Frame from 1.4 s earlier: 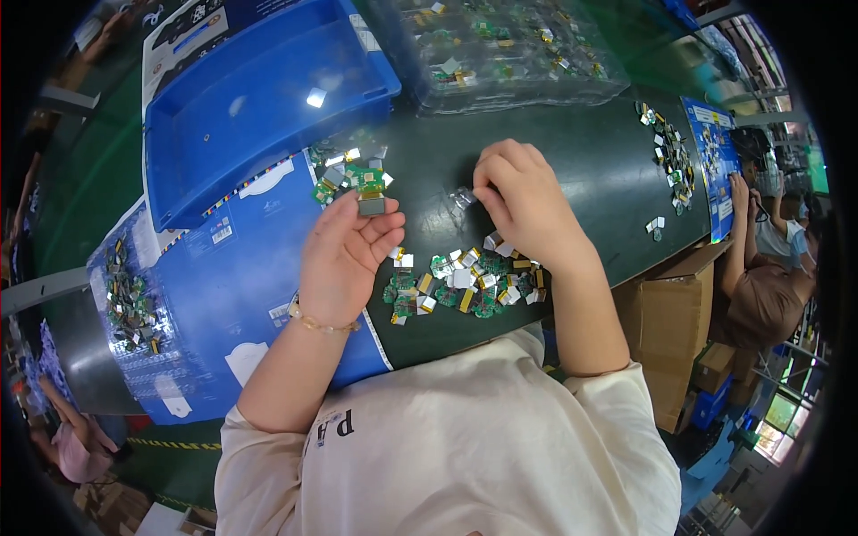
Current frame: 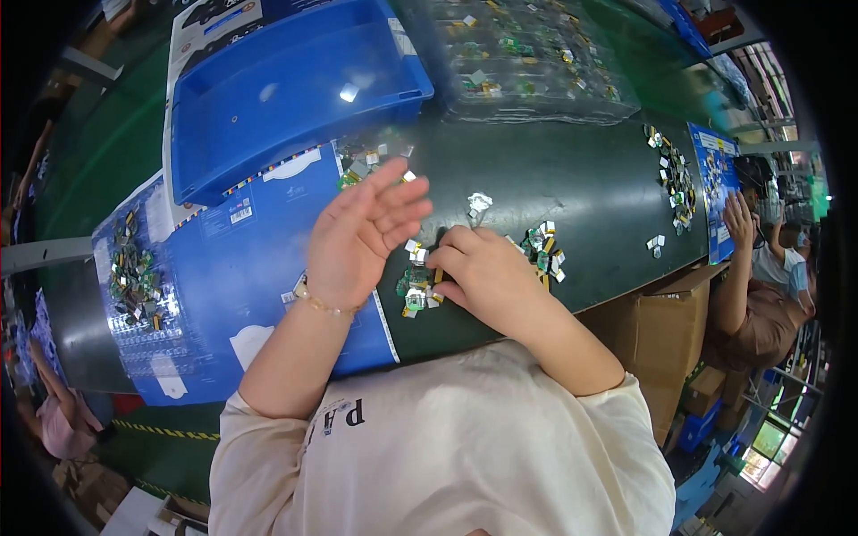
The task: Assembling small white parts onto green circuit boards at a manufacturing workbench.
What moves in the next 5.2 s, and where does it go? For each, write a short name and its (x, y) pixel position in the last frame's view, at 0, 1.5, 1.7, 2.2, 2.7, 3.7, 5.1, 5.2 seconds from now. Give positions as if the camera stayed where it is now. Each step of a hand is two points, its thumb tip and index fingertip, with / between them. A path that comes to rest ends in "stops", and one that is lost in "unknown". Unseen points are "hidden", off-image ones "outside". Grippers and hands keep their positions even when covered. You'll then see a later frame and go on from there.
green circuit board with battery: (420, 255) (408, 193) (414, 202) (429, 225) (449, 228) (456, 235) (447, 229) (446, 228)
left hand: (360, 187)/(397, 167) (398, 205)/(401, 190) (402, 206)/(410, 193) (403, 227)/(423, 217) (421, 234)/(425, 225) (425, 231)/(448, 230) (419, 222)/(438, 221) (421, 223)/(438, 223)
right hand: (443, 287)/(440, 264) (430, 194)/(438, 188) (414, 104)/(413, 89) (451, 219)/(426, 205) (467, 229)/(467, 227) (460, 239)/(469, 236) (451, 232)/(470, 225) (451, 232)/(471, 225)

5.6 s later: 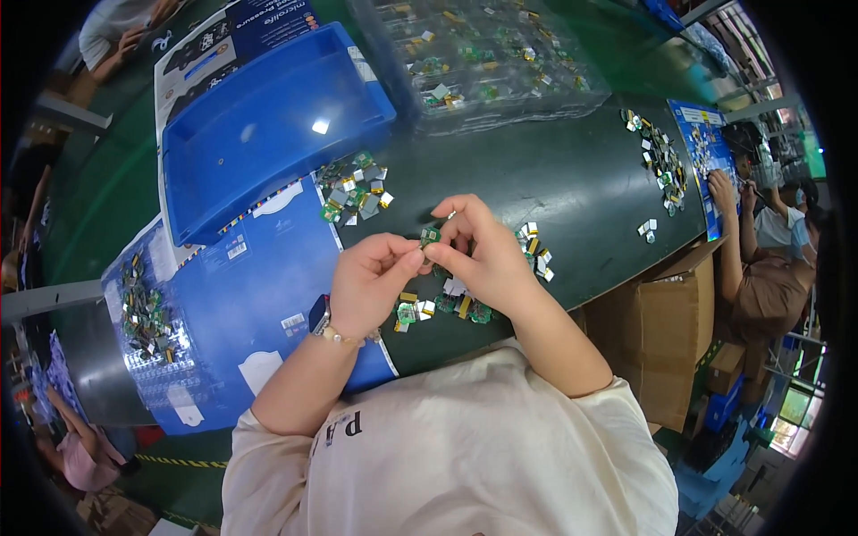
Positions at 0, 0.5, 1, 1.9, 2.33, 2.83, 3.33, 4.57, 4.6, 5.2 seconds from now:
green circuit board with battery: (429, 237) (424, 232) (423, 236) (375, 205) (367, 210) hidden hidden hidden hidden hidden
green circuit board with battery: hidden hidden hidden hidden hidden (408, 303) (407, 302) (383, 217) (380, 216) (383, 205)
left hand: (416, 255)/(421, 246) (408, 249)/(425, 234) (416, 259)/(421, 246) (359, 221)/(377, 211) (347, 222)/(374, 215) (315, 209)/(357, 169) (327, 213)/(372, 195) (373, 223)/(378, 214) (370, 222)/(374, 213) (368, 220)/(373, 200)
right hand: (435, 253)/(445, 221) (440, 250)/(448, 232) (444, 240)/(451, 234) (472, 212)/(473, 207) (468, 216)/(471, 200) (420, 305)/(415, 290) (424, 298)/(431, 287) (429, 234)/(393, 222) (429, 234)/(389, 223) (382, 158)/(361, 129)

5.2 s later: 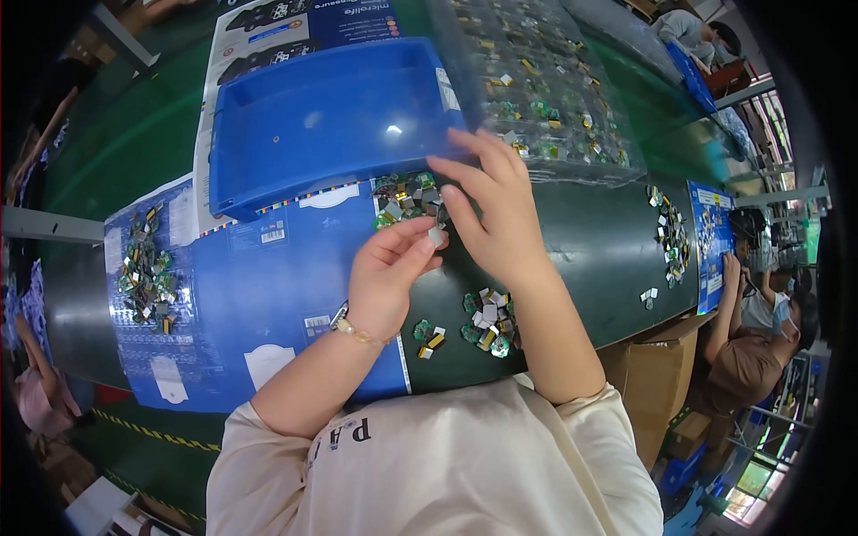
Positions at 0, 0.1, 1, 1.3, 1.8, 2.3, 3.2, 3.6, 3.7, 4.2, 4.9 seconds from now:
green circuit board with battery: (438, 230) (443, 241) (483, 297) (489, 304) (485, 294) (480, 290) stops
left hand: (422, 241)/(428, 223) (426, 249)/(436, 229) (459, 297)/(472, 290) (470, 308)/(482, 293) (464, 291)/(474, 290) (456, 280)/(471, 282) stops
right hand: (457, 188)/(445, 155) (457, 220)/(441, 195) (497, 304)/(499, 297) (486, 313)/(500, 304) (481, 307)/(493, 299) (479, 301)/(490, 296) (477, 297)/(490, 293) stops

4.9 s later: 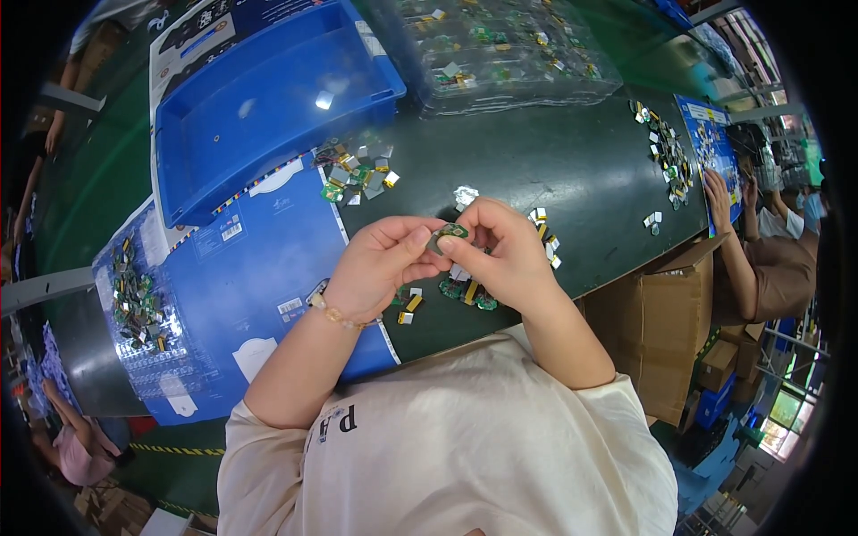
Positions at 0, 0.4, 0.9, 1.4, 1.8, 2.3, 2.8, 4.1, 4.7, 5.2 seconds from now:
green circuit board with battery: (448, 239) (450, 228) (431, 212) (436, 217) (414, 198) (422, 208) (427, 216) (430, 219) (387, 185) hidden
left hand: (421, 231)/(442, 227) (426, 233)/(437, 233) (407, 226)/(425, 217) (419, 232)/(433, 220) (396, 212)/(416, 201) (401, 225)/(422, 210) (410, 233)/(424, 216) (421, 242)/(427, 219) (378, 198)/(395, 183) (313, 187)/(358, 185)
right hand: (447, 244)/(464, 242) (448, 238)/(459, 214) (443, 233)/(452, 223) (453, 223)/(462, 220) (451, 229)/(458, 218) (446, 237)/(439, 219) (455, 240)/(450, 219) (454, 236)/(460, 230) (471, 209)/(478, 200) (459, 228)/(461, 205)

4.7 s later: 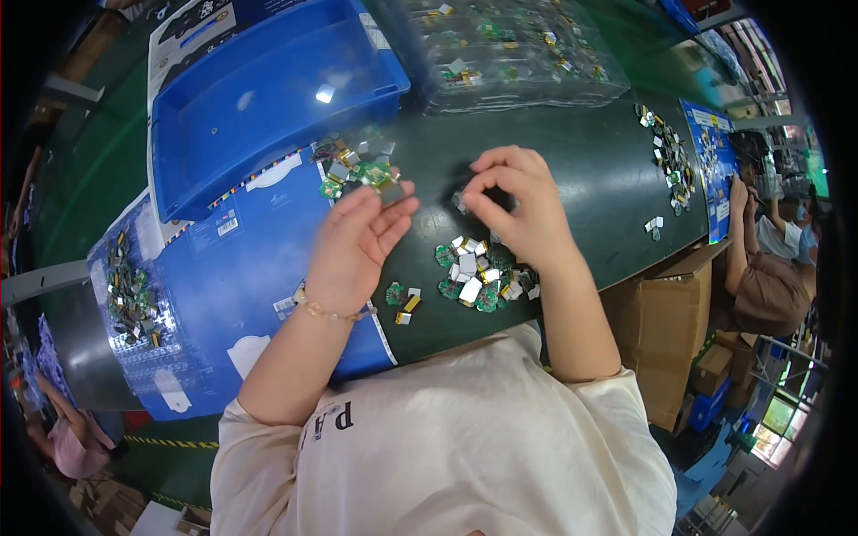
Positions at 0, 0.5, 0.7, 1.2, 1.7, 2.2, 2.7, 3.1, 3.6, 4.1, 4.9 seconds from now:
green circuit board with battery: (404, 301) (404, 301) (401, 301) (435, 248) (438, 218) (399, 200) (390, 190) (419, 209) (459, 242) (462, 252) (452, 243)
left hand: (375, 196)/(393, 181) (308, 184)/(355, 182) (332, 183)/(375, 190) (381, 239)/(404, 258) (430, 237)/(448, 230) (405, 216)/(416, 208) (382, 197)/(391, 184) (427, 235)/(425, 210) (446, 263)/(453, 236) (441, 265)/(453, 243) (425, 242)/(447, 238)
right hand: (471, 209)/(477, 200) (458, 228)/(460, 205) (426, 314)/(419, 294) (448, 255)/(451, 247) (457, 225)/(465, 222) (434, 220)/(427, 210) (388, 121)/(354, 73) (429, 199)/(410, 184) (471, 243)/(473, 232) (466, 259)/(474, 250) (451, 252)/(463, 248)

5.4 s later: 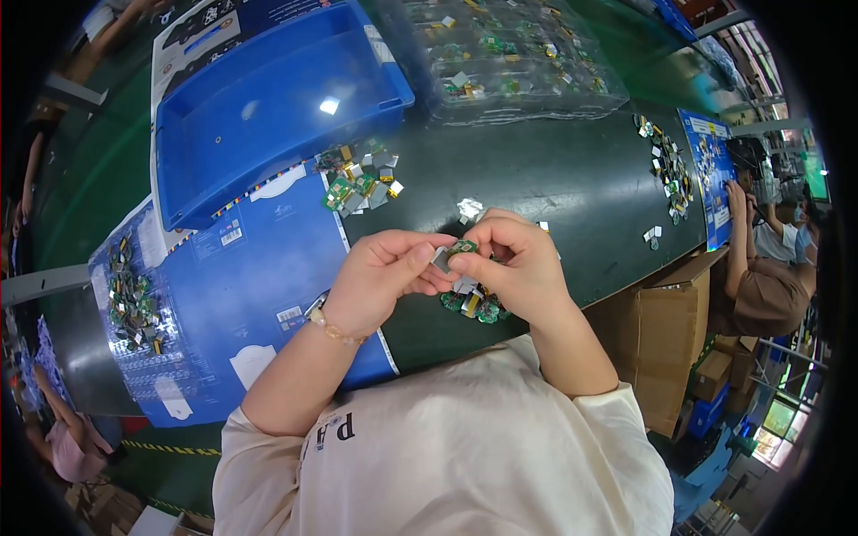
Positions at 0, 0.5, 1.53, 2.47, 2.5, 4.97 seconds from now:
green circuit board with battery: (456, 253) (456, 255) (456, 245) (418, 219) (418, 219) (422, 226)
left hand: (425, 245)/(446, 243) (426, 246)/(447, 244) (440, 266)/(441, 248) (408, 238)/(419, 228) (408, 239)/(419, 228) (416, 244)/(422, 217)
right hand: (456, 263)/(466, 256) (457, 262)/(468, 256) (454, 261)/(469, 237) (446, 234)/(453, 224) (447, 233)/(453, 224) (449, 248)/(450, 240)

